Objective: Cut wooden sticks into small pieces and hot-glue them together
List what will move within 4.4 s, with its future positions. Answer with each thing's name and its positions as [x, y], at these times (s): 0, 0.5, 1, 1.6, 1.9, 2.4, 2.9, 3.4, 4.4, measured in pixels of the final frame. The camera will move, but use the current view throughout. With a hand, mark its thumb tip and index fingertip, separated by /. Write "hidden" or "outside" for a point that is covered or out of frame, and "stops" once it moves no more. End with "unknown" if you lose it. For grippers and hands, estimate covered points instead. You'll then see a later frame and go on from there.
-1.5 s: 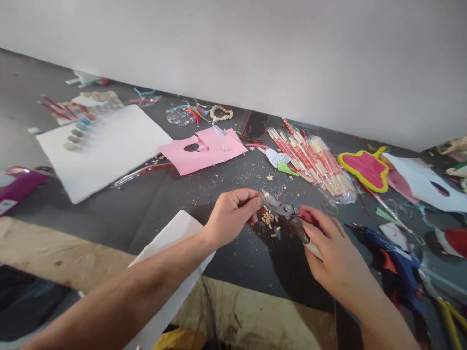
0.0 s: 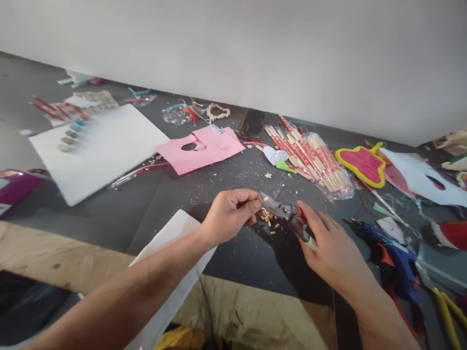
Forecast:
left hand: [262, 201]/[263, 214] [262, 198]/[262, 208] [262, 200]/[262, 211] [260, 199]/[259, 211] [261, 200]/[263, 204] [261, 203]/[260, 215] [265, 202]/[266, 205] [262, 203]/[259, 216] [263, 203]/[261, 216]

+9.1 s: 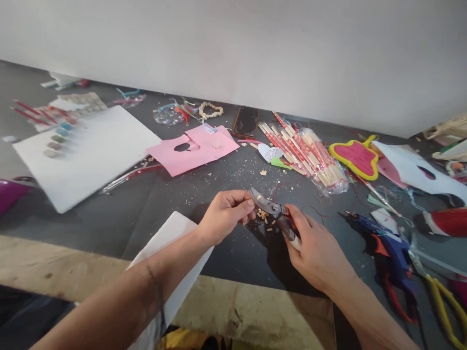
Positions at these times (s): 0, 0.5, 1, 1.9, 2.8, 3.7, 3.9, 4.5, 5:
pruning shears with red and grey handles: [279, 215] [281, 213] [278, 213] [296, 194] [304, 203] stops
small wooden stick piece: [256, 200] [258, 201] [255, 199] [254, 190] [253, 181] [269, 220] [267, 228] hidden hidden
left hand: [258, 200]/[253, 213] [256, 203]/[254, 215] [258, 199]/[255, 210] [255, 187]/[257, 195] [253, 176]/[257, 190] [266, 220]/[270, 225] [264, 227]/[264, 230] [258, 226]/[258, 228] [262, 227]/[259, 231]
right hand: [288, 231]/[285, 206] [295, 229]/[288, 198] [287, 230]/[283, 209] [297, 191]/[287, 179] [259, 112]/[261, 107] [275, 223]/[269, 221] [278, 227]/[270, 226] [280, 229]/[275, 230] [272, 230]/[269, 232]

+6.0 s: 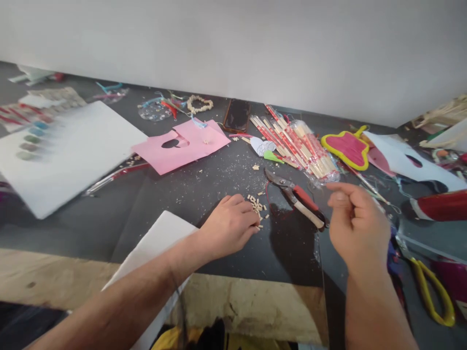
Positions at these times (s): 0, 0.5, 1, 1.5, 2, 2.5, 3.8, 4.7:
pruning shears with red and grey handles: [296, 196] [291, 191] [318, 185] [283, 201] [272, 198] [271, 198] [271, 204] [287, 206]
small wooden stick piece: hidden [257, 202] [253, 195] [242, 183] [234, 177] [235, 178] [238, 183] [236, 176]
left hand: [258, 226]/[256, 228] [258, 201]/[253, 204] [253, 193]/[250, 192] [243, 183]/[241, 182] [237, 179]/[234, 182] [238, 178]/[234, 184] [242, 182]/[238, 188] [237, 172]/[239, 186]
right hand: [338, 195]/[326, 185] [297, 204]/[302, 199] [315, 193]/[316, 193] [285, 224]/[278, 216] [288, 221]/[274, 203] [288, 222]/[274, 204] [274, 216]/[278, 192] [283, 214]/[277, 203]

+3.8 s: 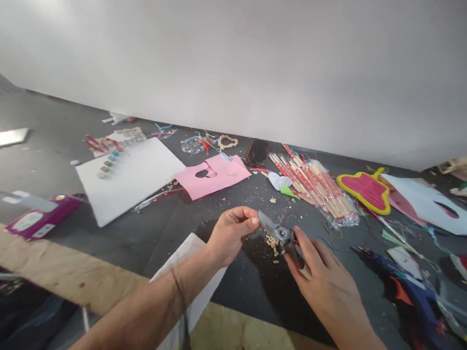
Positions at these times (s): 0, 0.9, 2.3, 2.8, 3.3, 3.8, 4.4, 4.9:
pruning shears with red and grey handles: [286, 239] [302, 244] [288, 238] [285, 242] [288, 238] [284, 239] [286, 241] [302, 239]
left hand: [263, 219]/[258, 222] [258, 208]/[259, 220] [260, 212]/[259, 226] [259, 214]/[258, 225] [256, 208]/[257, 224] [258, 213]/[259, 226] [260, 213]/[261, 230] [265, 216]/[263, 221]
right hand: [289, 254]/[293, 229] [298, 252]/[293, 240] [297, 253]/[294, 250] [287, 255]/[291, 256] [292, 254]/[291, 245] [284, 257]/[286, 247] [288, 255]/[291, 253] [296, 250]/[295, 241]

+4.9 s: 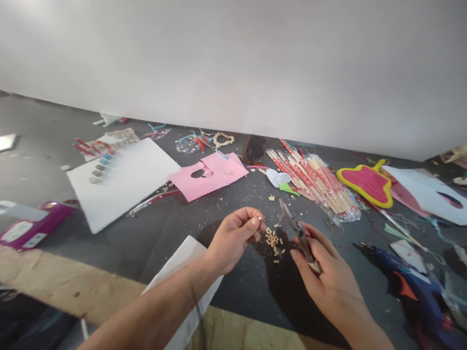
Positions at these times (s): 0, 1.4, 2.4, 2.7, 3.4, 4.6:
pruning shears with red and grey handles: [302, 238] [289, 239] [287, 236] [288, 236] [295, 239] [289, 240]
left hand: [263, 216]/[261, 221] [266, 220]/[262, 225] [265, 219]/[262, 229] [265, 219]/[262, 230] [265, 219]/[262, 225] [265, 224]/[261, 231]
right hand: [297, 249]/[295, 240] [293, 252]/[293, 249] [294, 252]/[293, 246] [294, 252]/[294, 247] [293, 251]/[297, 252] [296, 254]/[294, 251]

